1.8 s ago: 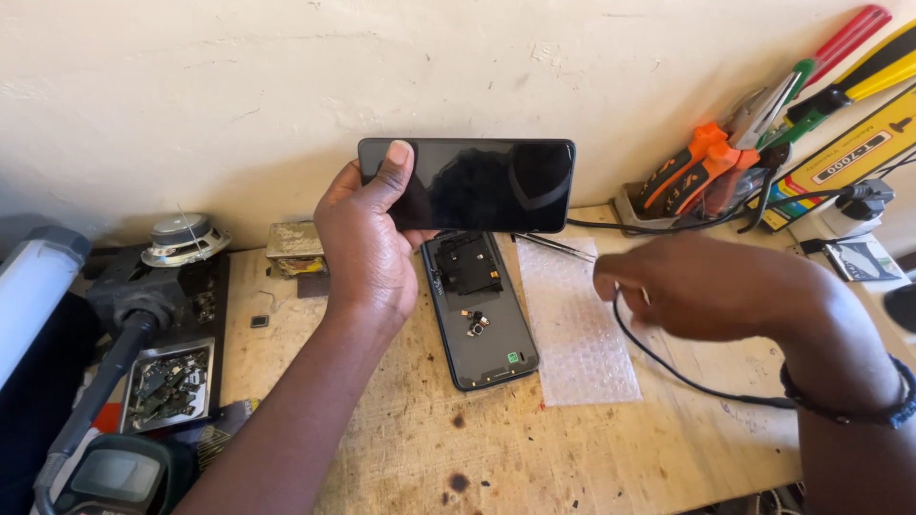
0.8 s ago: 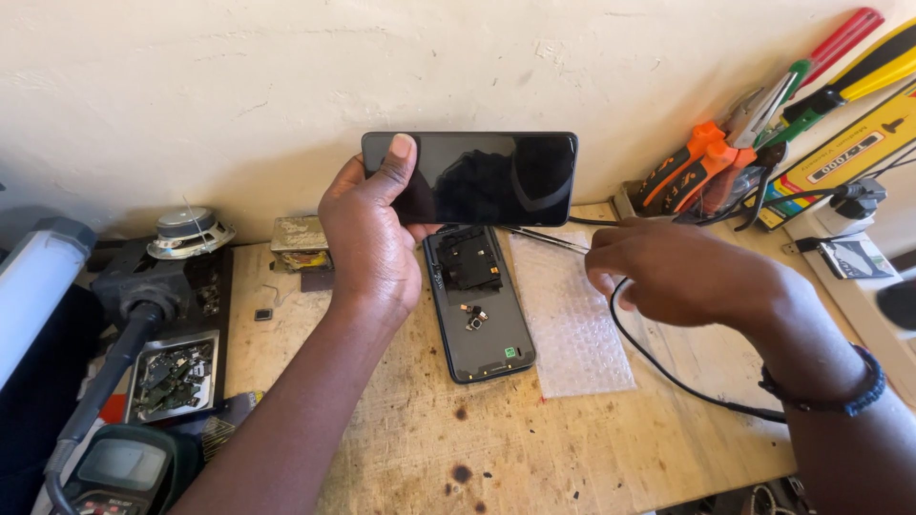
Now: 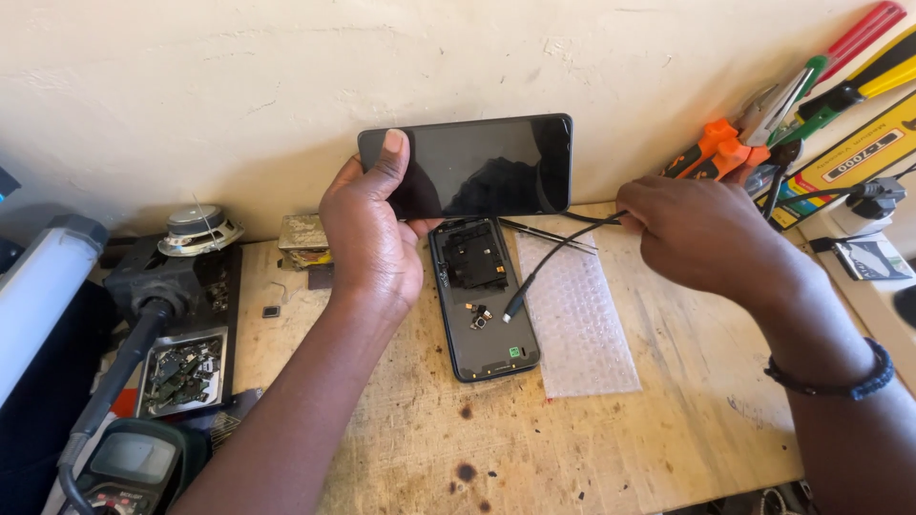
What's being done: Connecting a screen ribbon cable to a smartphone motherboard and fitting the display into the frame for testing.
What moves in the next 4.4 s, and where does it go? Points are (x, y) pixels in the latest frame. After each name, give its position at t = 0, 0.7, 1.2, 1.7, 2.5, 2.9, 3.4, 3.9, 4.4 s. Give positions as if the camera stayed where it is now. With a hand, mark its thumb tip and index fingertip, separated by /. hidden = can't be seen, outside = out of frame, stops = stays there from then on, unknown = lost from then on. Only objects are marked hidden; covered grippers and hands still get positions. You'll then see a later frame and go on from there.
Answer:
black smartphone: (467, 169) (466, 172) (472, 177) (485, 207) (475, 222) (478, 206) (470, 197) stops
black USB charging cable: (570, 237) (576, 361) (573, 356) (620, 200) (588, 251) (590, 222) (586, 221) (574, 221) (568, 221)
left hand: (400, 135)/(398, 153) (401, 137)/(401, 151) (405, 142)/(407, 156) (420, 155)/(426, 175) (415, 154)/(429, 165) (410, 149)/(418, 165) (404, 148)/(410, 161) (408, 156)/(401, 187) (411, 153)/(406, 179)
right hand: (652, 220)/(647, 227) (574, 307)/(566, 352) (574, 338)/(565, 356) (640, 223)/(613, 216) (606, 259)/(584, 253) (607, 235)/(592, 222) (594, 223)/(591, 228) (581, 225)/(567, 224) (579, 223)/(566, 225)

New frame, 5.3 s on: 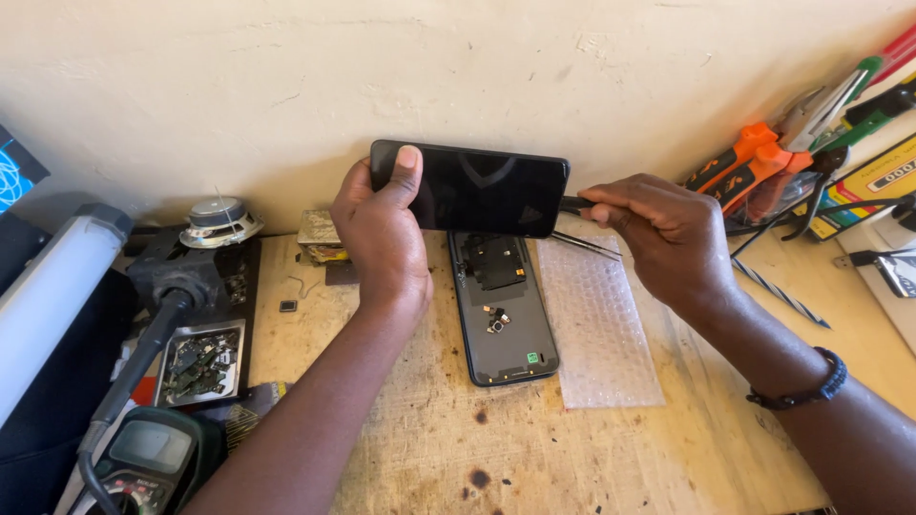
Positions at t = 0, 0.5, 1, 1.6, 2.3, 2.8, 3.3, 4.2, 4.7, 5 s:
black smartphone: (469, 189) (480, 191) (479, 192) (489, 199) stops
left hand: (407, 153)/(403, 166) (386, 151)/(377, 214) (373, 148)/(374, 221) (386, 166)/(432, 184) (386, 168)/(422, 197) (387, 169)/(425, 176) (383, 168)/(405, 165) stops

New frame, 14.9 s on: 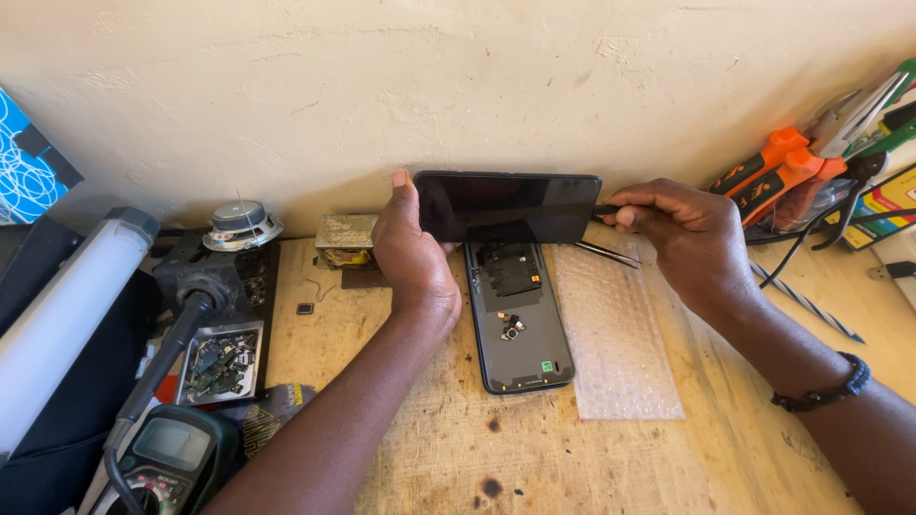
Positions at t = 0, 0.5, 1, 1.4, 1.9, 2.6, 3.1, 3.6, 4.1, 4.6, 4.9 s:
black smartphone: (505, 206) (505, 206) (505, 207) (505, 206) (505, 200) (510, 202) (503, 194) (538, 215) (525, 212) (524, 249) (523, 252)
black USB charging cable: (607, 209) (606, 209) (606, 209) (606, 209) (618, 208) (615, 218) (798, 269) stops
left hand: (399, 182)/(407, 171) (398, 180)/(407, 171) (399, 181)/(409, 172) (399, 182)/(406, 171) (441, 152)/(430, 212) (436, 153)/(435, 200) (420, 139)/(395, 218) (470, 153)/(471, 176) (466, 148)/(482, 174) (450, 145)/(532, 175) (454, 145)/(534, 181)
right hand: (618, 213)/(612, 203) (617, 211)/(611, 203) (617, 214)/(611, 203) (618, 213)/(611, 204) (610, 220)/(604, 199) (622, 217)/(616, 222) (607, 234)/(617, 249) (625, 228)/(606, 193) (613, 273)/(587, 245) (595, 361)/(568, 309) (596, 361)/(579, 312)

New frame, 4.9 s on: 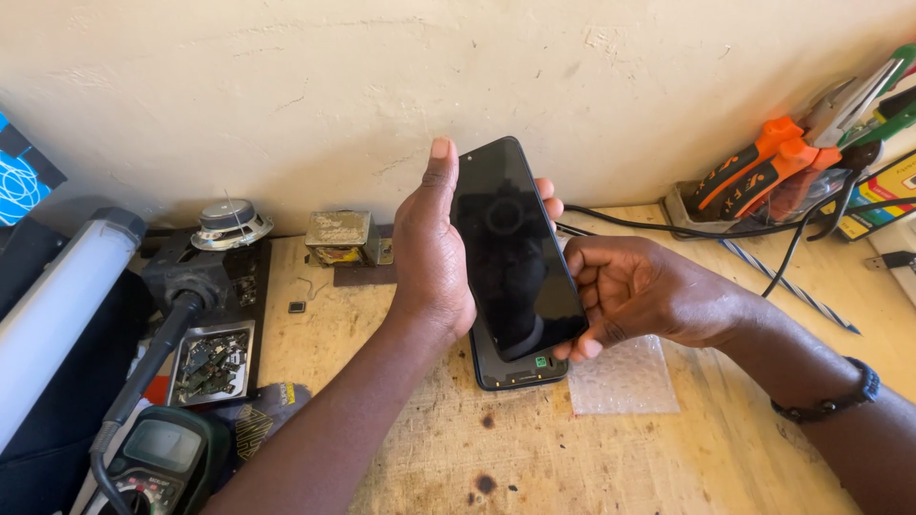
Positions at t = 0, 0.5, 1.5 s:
black smartphone: (512, 248) (517, 266) (514, 262)
left hand: (440, 139)/(523, 176) (462, 150)/(541, 198) (430, 150)/(456, 159)
right hand: (588, 357)/(571, 307) (603, 235)/(592, 233) (530, 200)/(568, 220)

